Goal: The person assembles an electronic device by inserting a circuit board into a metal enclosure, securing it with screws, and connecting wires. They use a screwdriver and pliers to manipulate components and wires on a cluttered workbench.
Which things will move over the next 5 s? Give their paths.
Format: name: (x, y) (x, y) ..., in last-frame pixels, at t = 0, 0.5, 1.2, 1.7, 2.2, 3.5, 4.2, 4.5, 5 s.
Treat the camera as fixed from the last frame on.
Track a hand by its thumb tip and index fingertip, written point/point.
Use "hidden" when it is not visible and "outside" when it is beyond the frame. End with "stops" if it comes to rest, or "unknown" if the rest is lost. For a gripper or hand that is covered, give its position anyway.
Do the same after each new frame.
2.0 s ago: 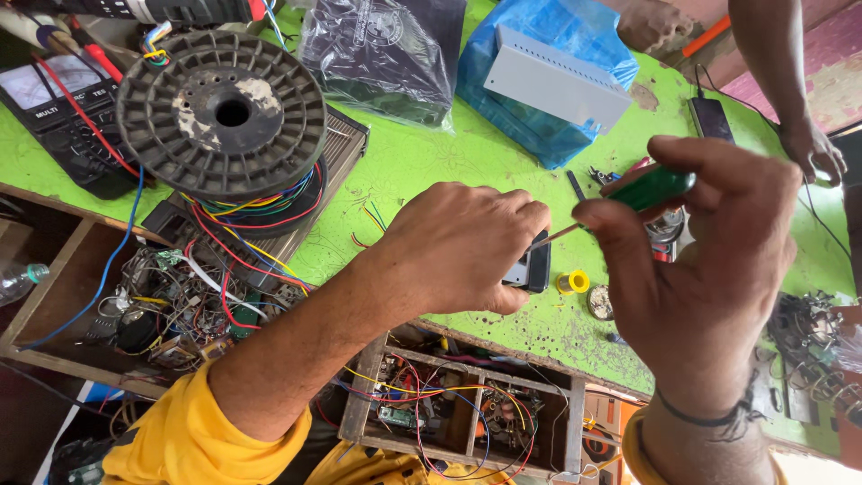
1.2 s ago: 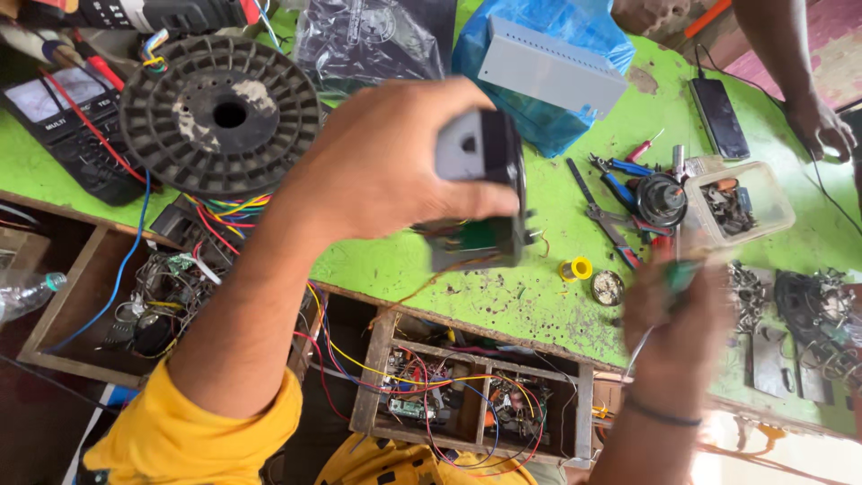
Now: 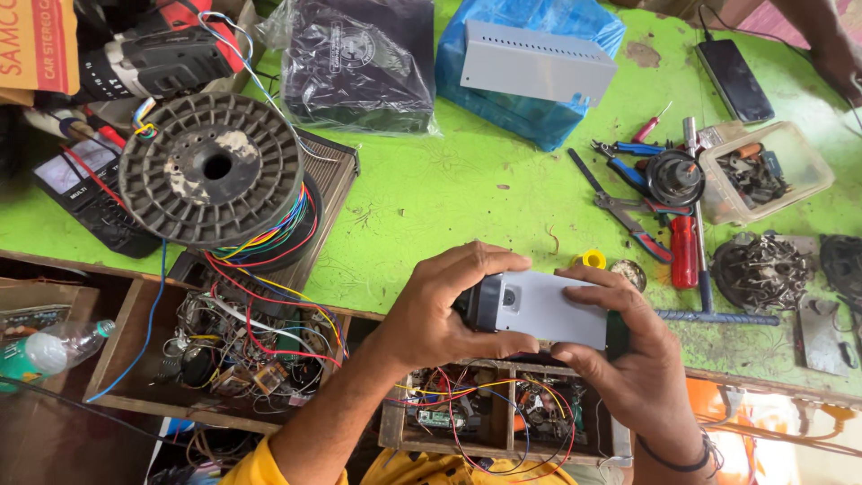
grey metal enclosure with black front panel and wires: (539, 307) (535, 299) (538, 301) (537, 300) (542, 293) (511, 286) stops
green-handled screwdriver: (617, 334) outside hidden hidden (708, 225) hidden hidden hidden hidden
left hand: (529, 352)/(523, 265) (530, 342)/(520, 260) (531, 343)/(520, 260) (533, 344)/(523, 262) (541, 334)/(532, 251) (543, 326)/(530, 244) stops
right hand: (553, 354)/(573, 295) (825, 260)/(814, 248) (670, 236)/(669, 227) (662, 246)/(665, 236) (652, 227)/(651, 223) (542, 288)/(538, 266) (544, 287)/(542, 273) (543, 289)/(545, 272) (543, 289)/(550, 275)

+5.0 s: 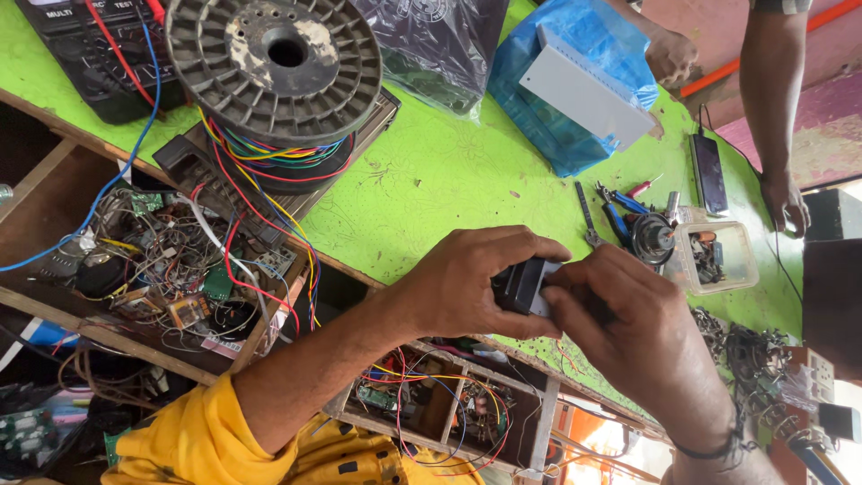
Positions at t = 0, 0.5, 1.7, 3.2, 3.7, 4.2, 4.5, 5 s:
grey metal enclosure with black front panel and wires: (533, 288) (565, 306) stops
green-handled screwdriver: hidden (754, 309) (674, 259) (673, 265) (670, 267) (667, 260) (673, 278) (673, 267)
left hand: (552, 335)/(563, 254) (549, 340)/(557, 283) stops
right hand: (559, 299)/(568, 288) (760, 298)/(783, 286) (690, 261)/(735, 191) (714, 260)/(768, 216) (713, 271)/(767, 235) (715, 277)/(766, 250) (715, 279)/(765, 257) (718, 280)/(769, 266)

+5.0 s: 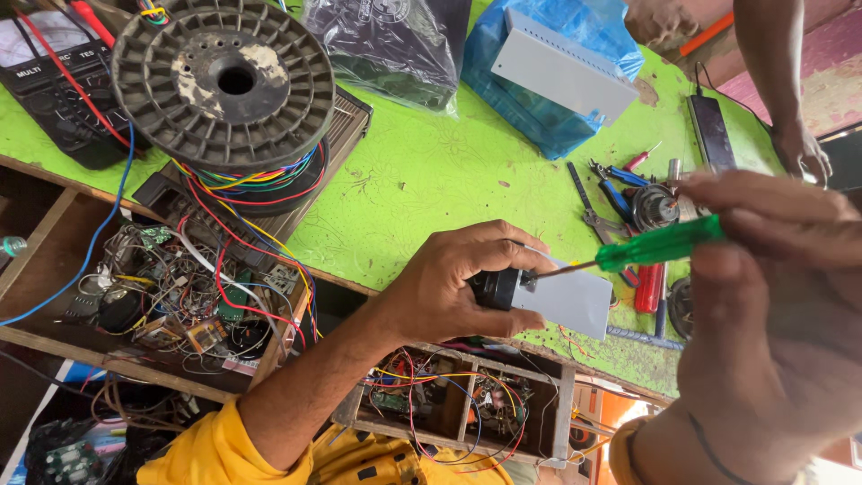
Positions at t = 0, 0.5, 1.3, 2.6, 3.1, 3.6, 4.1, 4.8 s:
grey metal enclosure with black front panel and wires: (548, 296) (547, 291) (454, 257) (456, 255) (460, 251) (458, 261) (443, 241) (442, 226)
green-handled screwdriver: (638, 249) (635, 229) (567, 273) (538, 259) stops
left hand: (536, 329)/(547, 269) (526, 332)/(529, 240) (512, 217)/(466, 216) (513, 226)/(474, 216) (505, 271)/(491, 245) (410, 377)/(416, 360) (482, 310)/(478, 265) (452, 279)/(449, 248)
right hand: (688, 258)/(747, 235) (654, 246)/(726, 204) (553, 279)/(564, 256) (531, 286)/(525, 263) (508, 306)/(538, 262) (493, 308)/(518, 270) (486, 294)/(514, 253) (470, 293)/(501, 249)

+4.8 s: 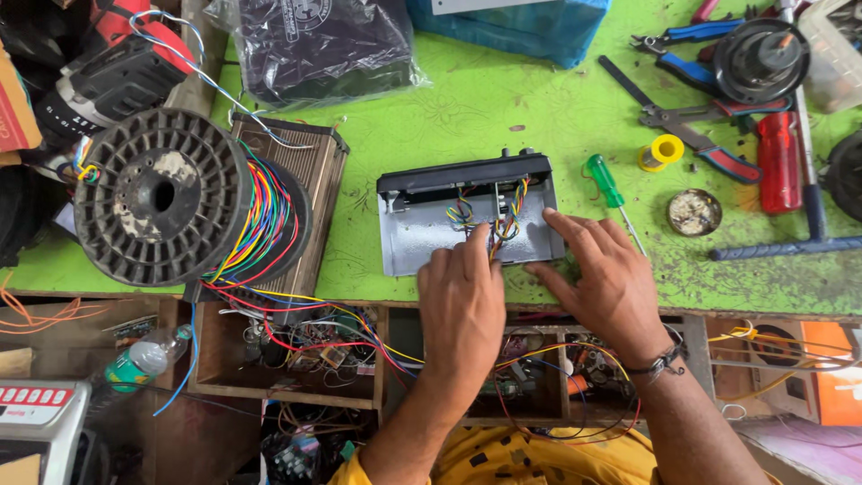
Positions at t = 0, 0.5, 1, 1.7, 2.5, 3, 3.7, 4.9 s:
grey metal enclosure with black front panel and wires: (467, 213) (465, 215) (465, 215) (467, 222) (468, 234) (489, 254) (494, 266) (487, 257)
left hand: (504, 265)/(487, 233) (564, 353)/(553, 310) (494, 286)/(476, 254) (492, 295)/(468, 245) (472, 288)/(464, 270) (509, 305)/(498, 302) (510, 313)/(515, 291) (505, 271)/(497, 260)
right hand: (534, 269)/(551, 209) (539, 270)/(549, 210) (507, 276)/(501, 246) (576, 268)/(565, 253) (583, 319)/(585, 314) (534, 324)/(552, 325) (550, 327)/(551, 297) (563, 335)/(558, 315)

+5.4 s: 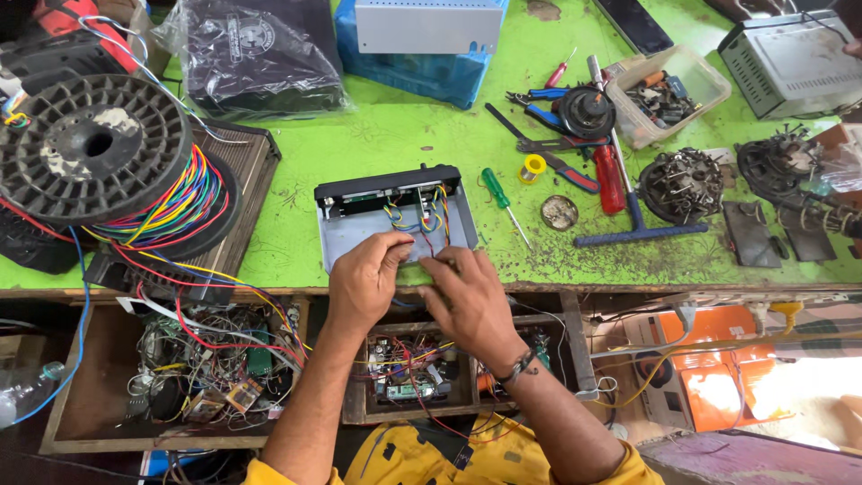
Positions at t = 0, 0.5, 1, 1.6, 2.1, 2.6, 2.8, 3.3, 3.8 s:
grey metal enclosure with black front panel and wires: (395, 218) (394, 220) (394, 217) (392, 214) (396, 211) (394, 209) (393, 208) (403, 213) (413, 209)
left hand: (409, 246)/(406, 236) (414, 269)/(416, 256) (385, 234)/(380, 229) (360, 218)/(356, 208) (387, 226)/(383, 227) (392, 216)/(391, 210) (388, 217)/(386, 208) (389, 220)/(388, 210) (366, 216)/(361, 209)
right hand: (424, 292)/(424, 259) (458, 282)/(457, 272) (447, 261)/(446, 249) (397, 224)/(401, 214) (420, 226)/(410, 210) (420, 218)/(410, 194) (415, 228)/(402, 197) (432, 207)/(439, 180) (465, 257)/(477, 252)

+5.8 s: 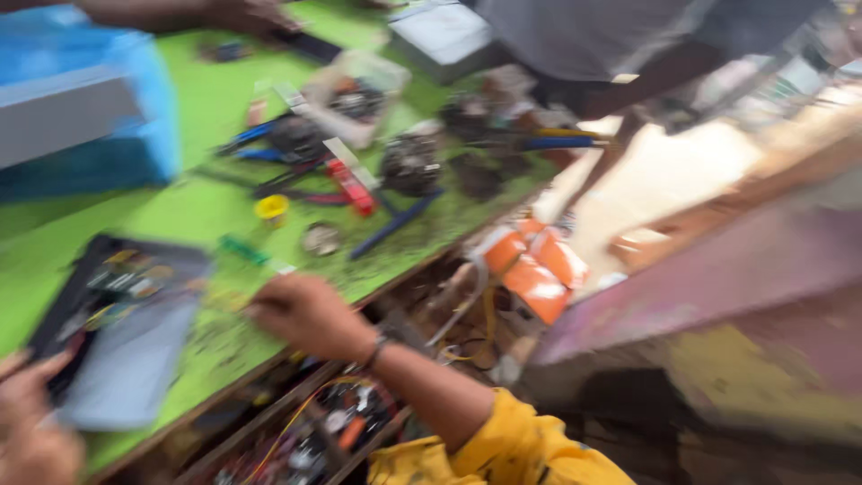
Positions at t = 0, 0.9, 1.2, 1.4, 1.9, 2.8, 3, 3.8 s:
grey metal enclosure with black front panel and wires: (124, 330) (112, 311) (116, 313) (113, 316) (121, 314) (112, 322) (111, 321) (75, 338)
left hand: (24, 351)/(36, 352) outside outside/(8, 359) outside outside/(1, 355) outside/(4, 357) outside/(6, 356) outside
right hand: (251, 317)/(257, 310) (251, 303)/(259, 299) (256, 303)/(263, 302) (258, 303)/(263, 301) (382, 246)/(354, 285) (325, 390)/(332, 374) (324, 398)/(330, 373) (333, 414)/(326, 386)

